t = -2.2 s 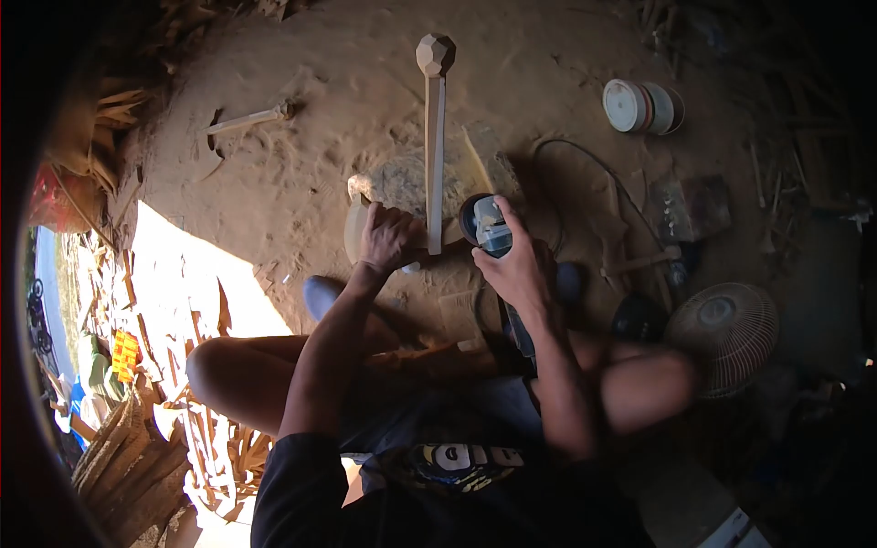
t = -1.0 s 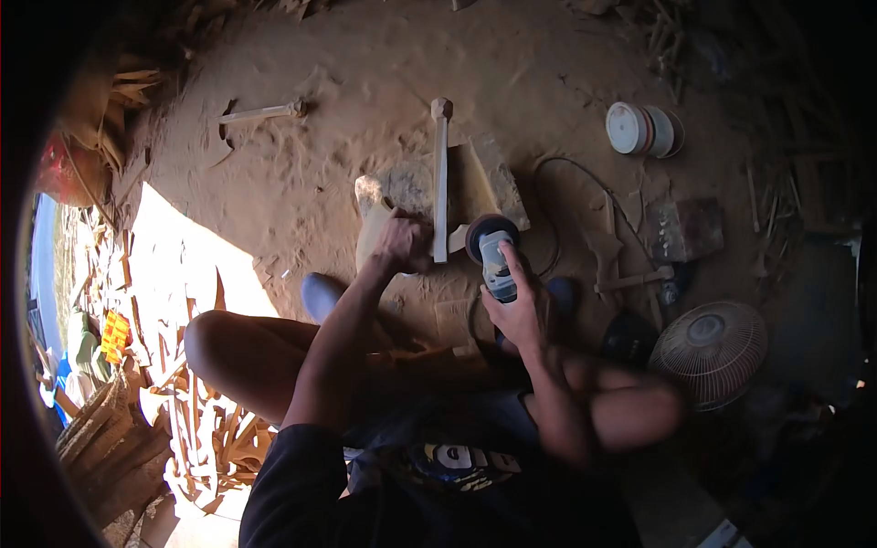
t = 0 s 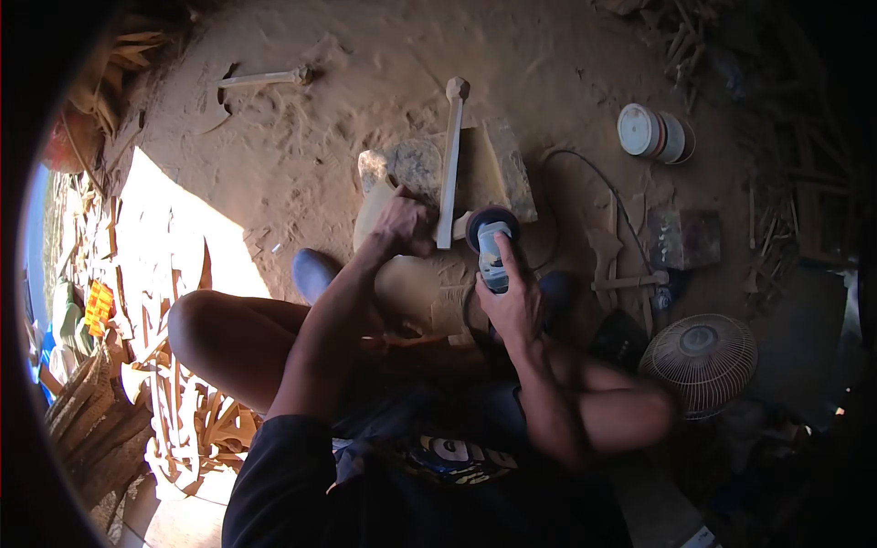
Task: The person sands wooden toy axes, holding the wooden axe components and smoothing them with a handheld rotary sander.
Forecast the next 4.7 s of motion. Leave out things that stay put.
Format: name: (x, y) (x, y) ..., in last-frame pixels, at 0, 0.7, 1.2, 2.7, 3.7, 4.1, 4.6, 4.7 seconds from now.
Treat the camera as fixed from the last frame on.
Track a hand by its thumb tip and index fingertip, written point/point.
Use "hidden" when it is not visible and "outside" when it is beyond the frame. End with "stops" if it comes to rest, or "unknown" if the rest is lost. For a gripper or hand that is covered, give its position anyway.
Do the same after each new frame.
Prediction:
wooden toy axe with faceted knob: (448, 195) (442, 201) (445, 202) (451, 204) (450, 197) (379, 138) (404, 139) (422, 172)
blue handheld rotary sander: (499, 271) (549, 276) (532, 303) (553, 281) (571, 291) (630, 296) (640, 289) (638, 293)
left hand: (424, 241)/(421, 231) (412, 246)/(416, 230) (411, 243)/(408, 235) (412, 248)/(414, 240) (418, 248)/(421, 235) (371, 154)/(369, 144) (357, 86)/(352, 83) (383, 108)/(378, 114)
right hand: (483, 278)/(500, 233) (546, 247)/(563, 210) (532, 258)/(516, 280) (524, 247)/(546, 209) (550, 259)/(579, 219) (631, 263)/(668, 224) (635, 264)/(682, 228) (632, 262)/(680, 226)

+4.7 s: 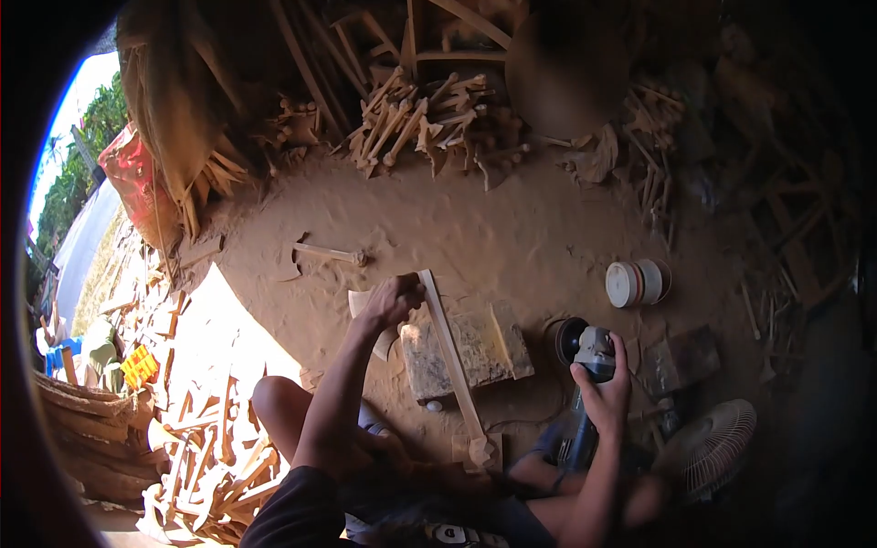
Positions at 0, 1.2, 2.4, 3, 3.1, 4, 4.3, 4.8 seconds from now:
wooden toy axe with faceted knob: (443, 332) (466, 385) stops
blue handheld rotary sander: (589, 388) (484, 367) (514, 376) (501, 346) (502, 346) (528, 365) (531, 383) (492, 381)
left hand: (420, 290)/(416, 294) (453, 350)/(447, 357) stops
right hand: (578, 367)/(612, 334) (467, 365)/(479, 326) (498, 365)/(518, 331) (472, 340)/(479, 307) (470, 339)/(478, 307) (493, 348)/(510, 329) (506, 369)/(521, 345) (480, 387)/(480, 345)

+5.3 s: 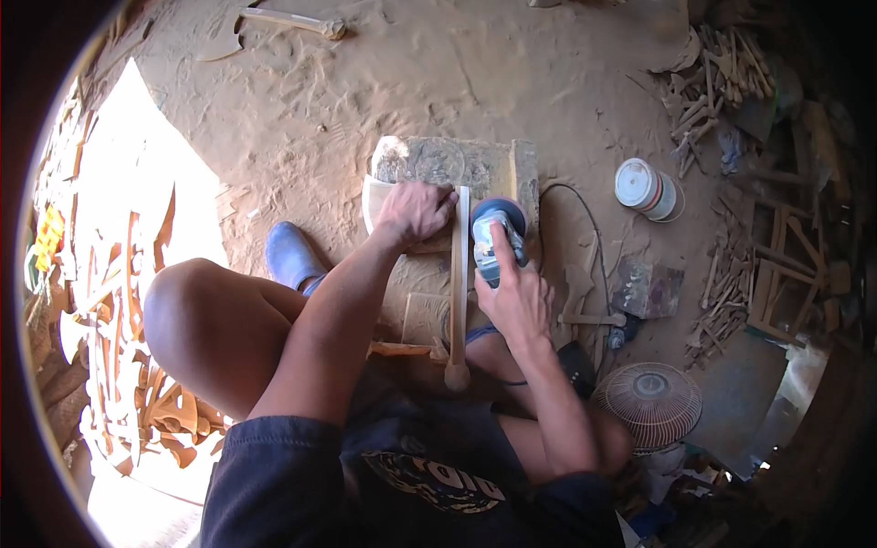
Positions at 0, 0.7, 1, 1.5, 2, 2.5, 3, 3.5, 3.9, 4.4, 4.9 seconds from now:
wooden toy axe with faceted knob: (460, 256) (461, 257) (461, 256) (461, 256) (462, 256) (462, 258) (480, 216) (432, 201) (424, 194) (414, 204) (420, 205)
blue handheld rotary sander: (502, 271) (516, 292) (514, 285) (537, 286) (536, 310) (667, 383) (651, 386) (635, 368) (599, 329) (510, 277) (504, 268)
left hand: (457, 196)/(444, 198) (458, 196)/(443, 200) (456, 197)/(442, 200) (457, 196)/(441, 201) (458, 194)/(444, 200) (461, 208)/(452, 189) (440, 244)/(448, 224) (447, 186)/(430, 155) (452, 175)/(436, 157) (447, 163)/(431, 174) (448, 166)/(435, 174)
right hand: (480, 280)/(496, 221) (496, 302)/(520, 252) (491, 289)/(520, 246) (518, 276)/(556, 240) (521, 284)/(545, 247) (687, 366)/(717, 340) (689, 375)/(703, 354) (657, 353)/(666, 331) (587, 318)/(639, 279) (493, 278)/(500, 221) (487, 268)/(497, 214)

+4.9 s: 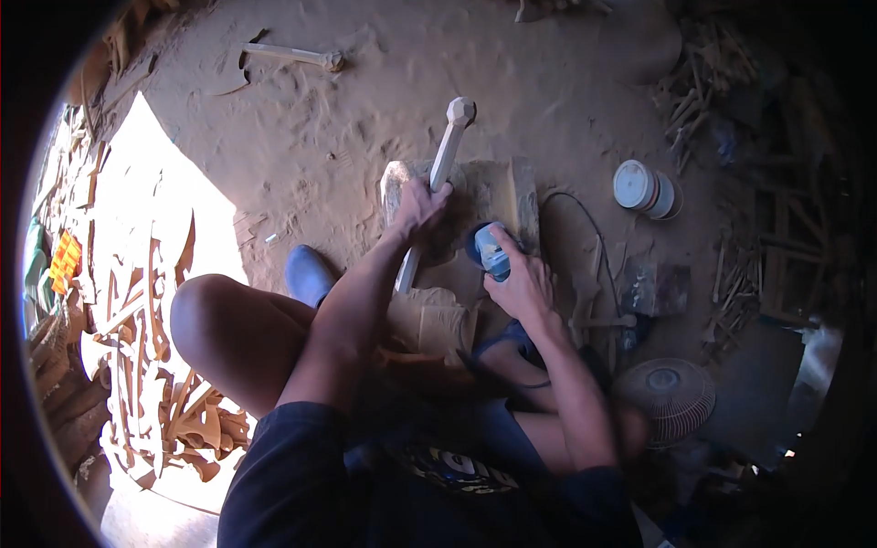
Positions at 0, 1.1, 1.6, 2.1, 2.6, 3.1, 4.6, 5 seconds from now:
blue handheld rotary sander: (507, 274) (486, 293) (476, 292) (480, 290) (495, 270) (569, 320) (548, 330) (528, 328)
left hand: (449, 184)/(438, 193) (439, 180)/(430, 192) (441, 179)/(433, 189) (442, 178)/(433, 193) (439, 179)/(431, 191) (437, 169)/(439, 178) (424, 184)/(427, 196) (428, 186)/(435, 197)
right hand: (492, 275)/(497, 225) (474, 296)/(480, 245) (463, 296)/(466, 244) (466, 298)/(470, 246) (482, 285)/(472, 235) (559, 300)/(599, 275) (540, 316)/(576, 290) (512, 321)/(547, 279)

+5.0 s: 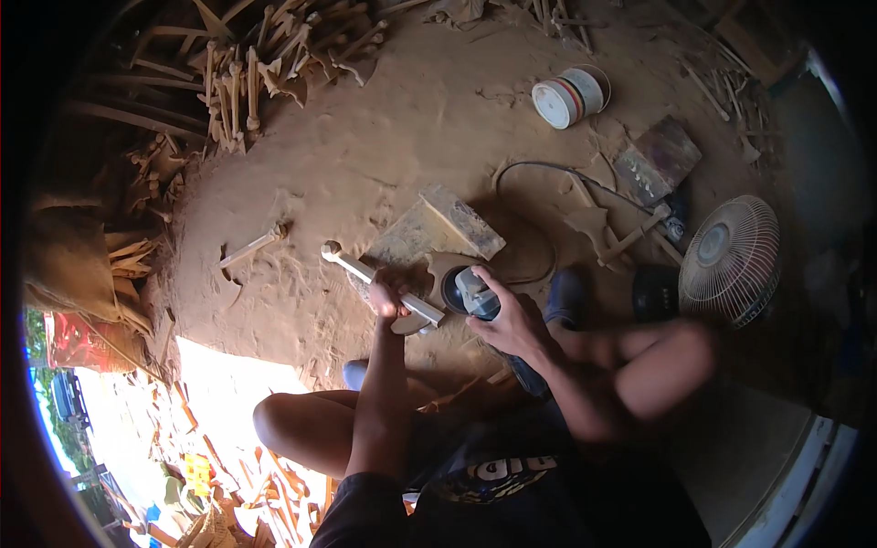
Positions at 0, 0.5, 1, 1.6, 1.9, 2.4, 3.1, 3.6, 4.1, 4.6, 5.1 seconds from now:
wooden toy axe with faceted knob: (400, 295) (403, 297) (402, 297) (402, 297) (402, 297) (402, 297) (400, 295) (368, 285) (222, 300) (246, 272) (404, 235)
blue handheld rotary sander: (493, 315) (487, 318) (489, 308) (493, 298) (494, 302) (485, 297) (559, 271) (659, 243) (642, 251) (645, 245) (611, 281)
left hand: (380, 266)/(389, 269) (381, 266)/(385, 276) (382, 267)/(388, 273) (381, 268)/(387, 273) (381, 266)/(386, 273) (381, 266)/(386, 275) (381, 265)/(388, 270) (374, 259)/(366, 262) (141, 326)/(177, 317) (209, 251)/(220, 256) (404, 208)/(408, 216)
right hand: (473, 320)/(478, 266) (467, 325)/(471, 273) (470, 313)/(475, 262) (477, 295)/(487, 249) (469, 304)/(480, 252) (462, 298)/(474, 252) (535, 258)/(560, 192) (681, 197)/(674, 185) (689, 188)/(658, 191) (670, 196)/(647, 186) (618, 234)/(605, 241)

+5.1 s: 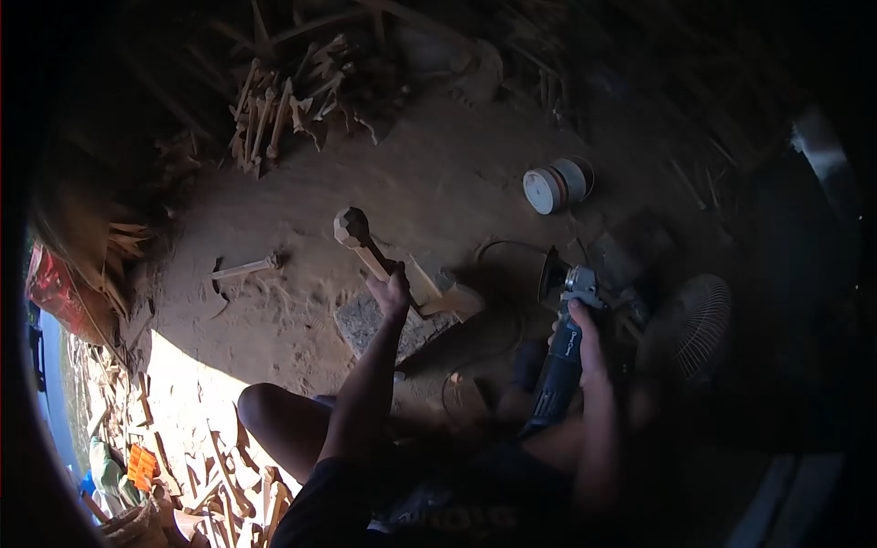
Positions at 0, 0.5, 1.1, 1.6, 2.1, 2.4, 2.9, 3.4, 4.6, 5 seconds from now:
wooden toy axe with faceted knob: (393, 285) (409, 299) (394, 304) (376, 298) (383, 360) (389, 361) (395, 334) (156, 478) (247, 483) (247, 483)
blue handheld rotary sander: (566, 340) (516, 329) (522, 346) (515, 361) (556, 324) (619, 316) (621, 337) hidden hidden hidden
left hand: (398, 262)/(400, 269) (414, 266)/(413, 277) (410, 268)/(412, 276) (410, 267)/(406, 273) (422, 355)/(419, 346) (417, 362)/(412, 361) (375, 352)/(375, 349) (155, 540)/(132, 532) (291, 290)/(292, 274) (284, 256)/(275, 252)
right hand: (574, 300)/(564, 307) (499, 304)/(520, 287) (507, 312)/(511, 320) (506, 320)/(503, 337) (557, 289)/(549, 293) (636, 276)/(612, 279) (656, 289)/(624, 296) (615, 292)/(586, 270) (570, 213)/(551, 212) (561, 198)/(551, 201)

